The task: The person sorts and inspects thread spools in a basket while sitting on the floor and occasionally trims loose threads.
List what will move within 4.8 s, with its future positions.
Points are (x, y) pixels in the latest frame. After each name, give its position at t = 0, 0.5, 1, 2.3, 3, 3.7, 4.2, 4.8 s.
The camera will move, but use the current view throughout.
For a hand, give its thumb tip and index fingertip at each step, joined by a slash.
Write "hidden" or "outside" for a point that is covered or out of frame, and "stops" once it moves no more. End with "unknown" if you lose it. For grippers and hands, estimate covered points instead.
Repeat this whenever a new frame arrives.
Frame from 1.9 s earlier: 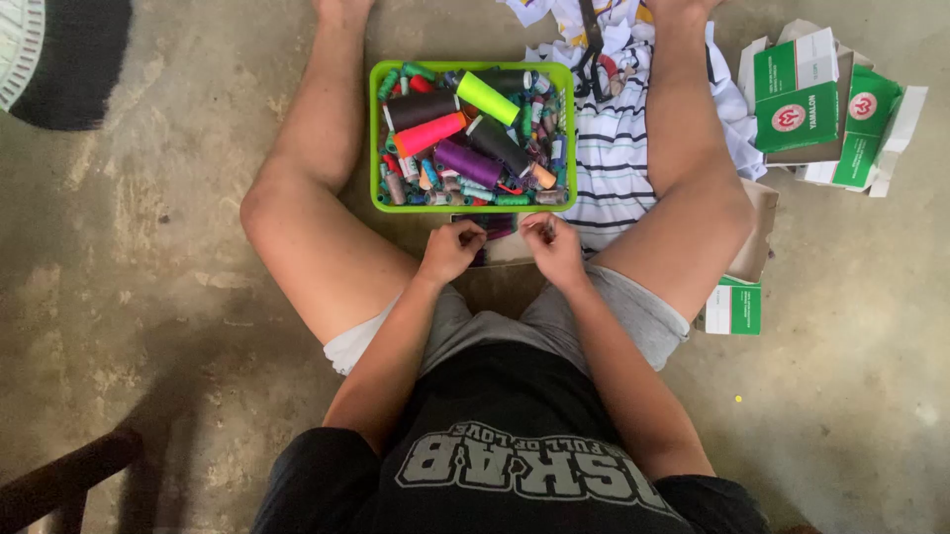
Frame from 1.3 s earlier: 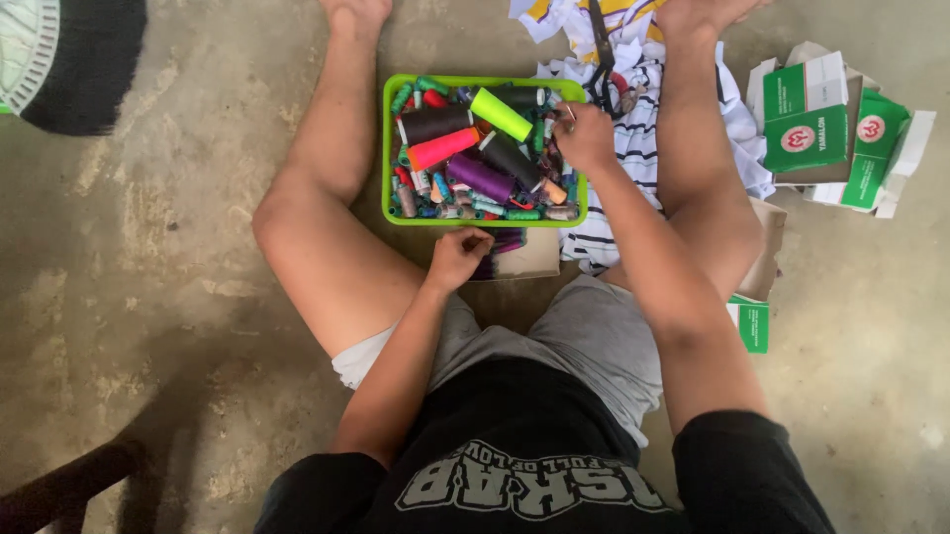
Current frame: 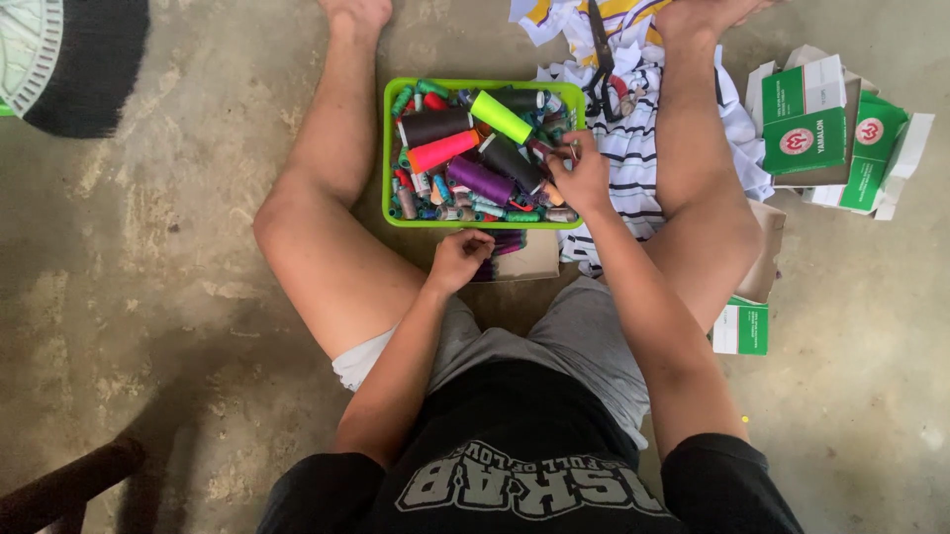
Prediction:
red-handled thread snips: (574, 153) (564, 145) (563, 137) (598, 170) (549, 182) (506, 194) (526, 191) hidden
large purple thread cone: (481, 179) (481, 179) (481, 179) (571, 141) (549, 144) stops
small magenta thread spool: hidden hidden hidden hidden hidden hidden (473, 160) (499, 184)
neon pink thread cone: (444, 150) (444, 150) (444, 150) (444, 150) (444, 150) (444, 150) (444, 150) (444, 169)
right hand: (551, 158)/(563, 142) (545, 149)/(555, 148) (547, 140)/(554, 138) (567, 161)/(580, 161) (516, 199)/(514, 200) (503, 202)/(509, 190) (514, 191)/(520, 189) (503, 197)/(506, 194)

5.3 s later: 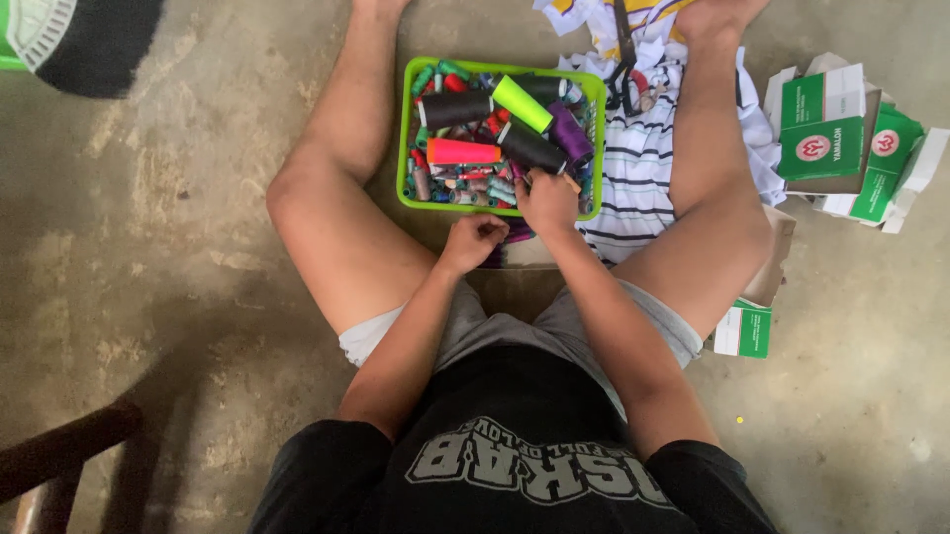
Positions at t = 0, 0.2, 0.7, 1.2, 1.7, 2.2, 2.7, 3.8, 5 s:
red-handled thread snips: hidden hidden (558, 222) (560, 200) (552, 189) (609, 221) (633, 233) (617, 258) (596, 269)
small magenta thread spool: (518, 174) (523, 176) (529, 177) (510, 168) (512, 159) (551, 198) (577, 200) (583, 206) (579, 221)
left hand: (504, 229)/(507, 226) (504, 231)/(508, 226) (514, 217)/(520, 208) (517, 171)/(514, 155) (509, 167)/(506, 148) (547, 207)/(549, 177) (528, 176)/(536, 171) (564, 219)/(572, 213) (574, 229)/(584, 225)
right hand: (521, 180)/(530, 186) (528, 185)/(540, 193) (533, 191)/(534, 187) (535, 190)/(543, 165) (537, 178)/(533, 178) (570, 212)/(570, 189) (597, 214)/(600, 202) (609, 209)/(598, 218) (597, 212)/(585, 233)

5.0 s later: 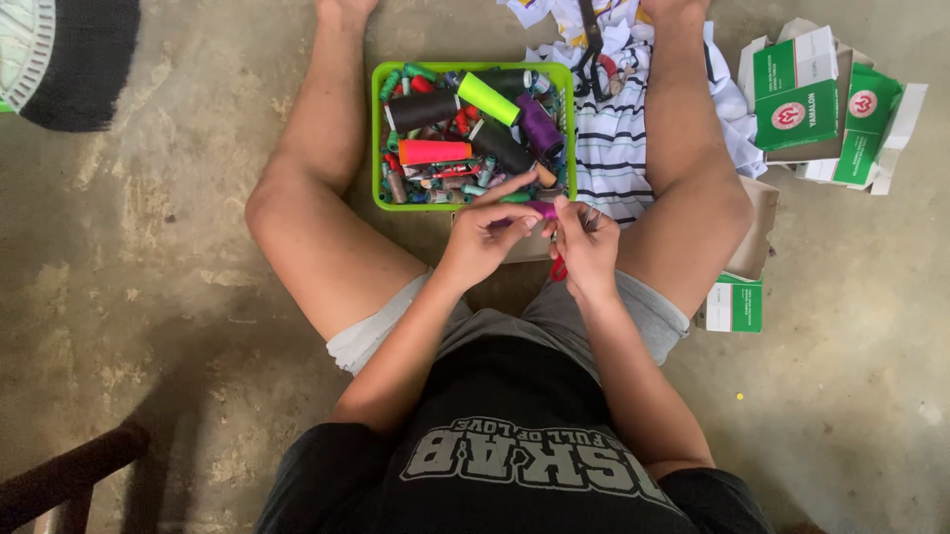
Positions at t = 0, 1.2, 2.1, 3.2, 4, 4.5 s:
red-handled thread snips: (566, 255) (579, 231) (572, 238) (568, 250) (536, 299) (548, 254)
small magenta thread spool: (540, 209) (536, 205) (537, 202) (525, 207) (505, 202) (522, 228)
left hand: (532, 217)/(541, 212) (522, 209)/(531, 205) (523, 200)/(530, 209) (517, 211)/(522, 214) (500, 205)/(503, 212) (514, 233)/(518, 238)
right hand: (562, 198)/(552, 220) (539, 216)/(539, 198) (549, 215)/(552, 197) (561, 239)/(563, 209) (510, 277)/(503, 263) (514, 242)/(522, 241)

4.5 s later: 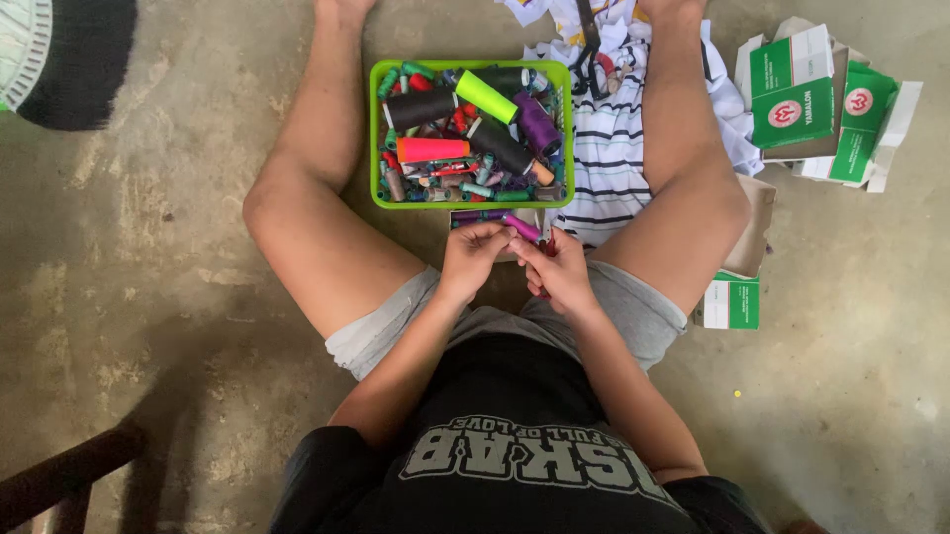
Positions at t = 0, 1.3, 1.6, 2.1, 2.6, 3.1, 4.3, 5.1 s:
red-handled thread snips: (548, 252) (565, 237) (569, 230) (561, 237) (555, 243) (556, 250) stops
small magenta thread spool: (521, 227) (533, 212) (534, 211) (521, 218) (522, 220) (519, 213) (529, 219) (530, 221)
left hand: (513, 231)/(518, 236) (527, 242)/(519, 215) (523, 218)/(512, 187) (525, 231)/(527, 199) (524, 237)/(526, 204) (517, 232)/(516, 200) (525, 239)/(528, 206) (525, 243)/(529, 209)
right hand: (513, 240)/(521, 240) (541, 215)/(543, 214) (538, 214)/(542, 208) (544, 208)/(540, 231) (546, 205)/(538, 233) (548, 220)/(538, 255) (534, 232)/(536, 253) (532, 234)/(534, 255)

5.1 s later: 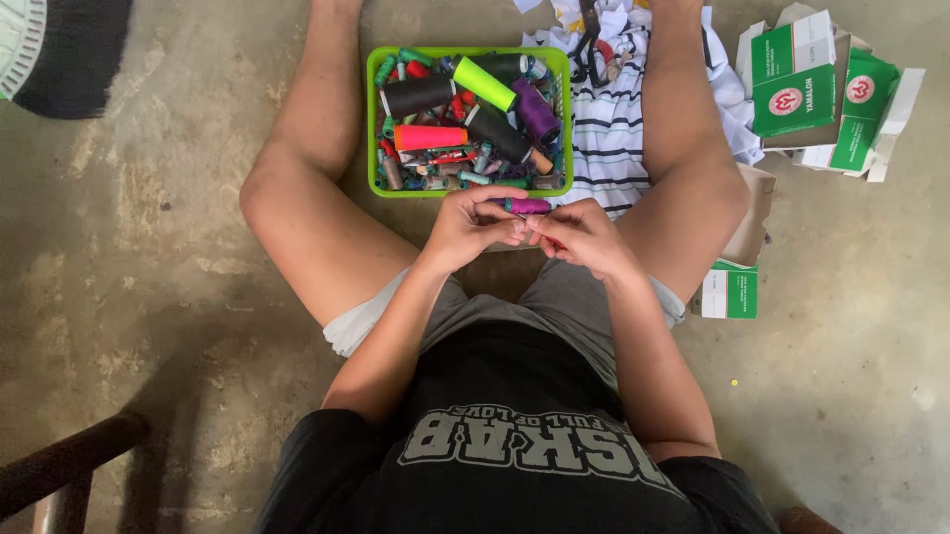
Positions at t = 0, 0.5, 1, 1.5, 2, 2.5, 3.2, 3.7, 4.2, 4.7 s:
red-handled thread snips: (549, 237) (594, 208) (598, 220) (606, 223) (633, 225) (623, 227) (587, 229) (545, 216) (516, 219) (516, 215)
small magenta thread spool: (527, 206) (525, 204) (540, 212) (558, 209) (581, 204) (570, 208) (532, 221) (512, 213) (497, 226) (497, 225)
left hand: (522, 228)/(526, 194) (521, 225)/(524, 191) (534, 229)/(547, 199) (540, 224)/(560, 205) (513, 223)/(519, 218) (238, 191)/(204, 167) (548, 234)/(553, 205) (477, 216)/(478, 215) (486, 247)/(490, 245) (492, 256)/(496, 237)
right hand: (529, 219)/(530, 240) (547, 219)/(559, 181) (558, 212)/(557, 210) (570, 211)/(571, 212) (596, 208)/(596, 212) (587, 213)/(584, 213) (543, 221)/(546, 210) (522, 217)/(526, 211) (507, 231)/(514, 225) (508, 226)/(520, 226)

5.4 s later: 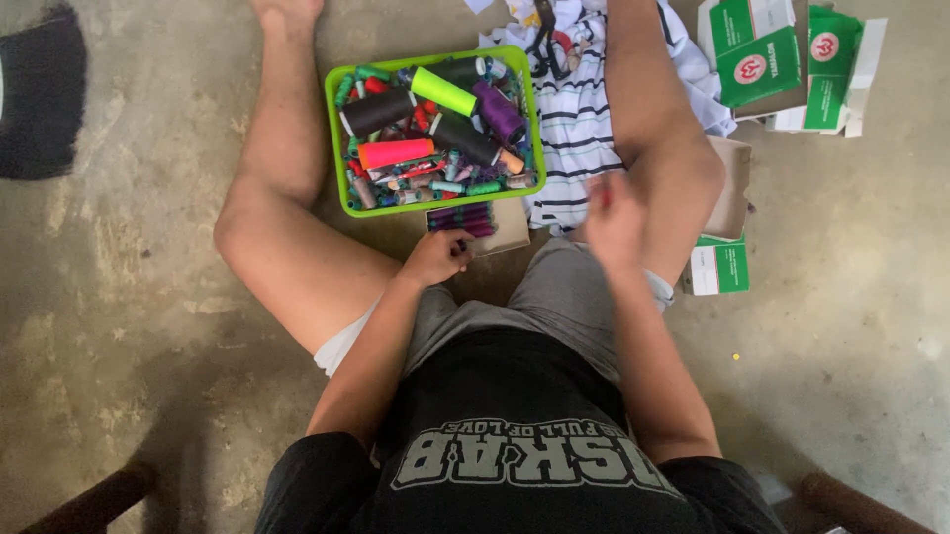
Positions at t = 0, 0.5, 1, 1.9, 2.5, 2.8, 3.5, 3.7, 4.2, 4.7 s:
red-handled thread snips: (601, 196) (626, 192) (658, 185) (630, 181) (631, 185) (635, 181) (629, 179) (619, 177) (529, 214) (567, 158)
left hand: (470, 256)/(476, 242) (486, 258)/(497, 241) (658, 119)/(656, 114) (663, 105)/(643, 116) (642, 104)/(644, 99) (641, 108)/(641, 107) (240, 186)/(187, 169) (283, 171)/(271, 164) (507, 243)/(508, 216) (441, 230)/(459, 256)
right hand: (596, 190)/(599, 190) (607, 187)/(621, 170) (673, 183)/(638, 168) (640, 181)/(609, 166) (638, 184)/(610, 172) (643, 181)/(612, 168) (624, 181)/(608, 166) (604, 178)/(597, 167) (514, 196)/(514, 198) (559, 164)/(586, 130)

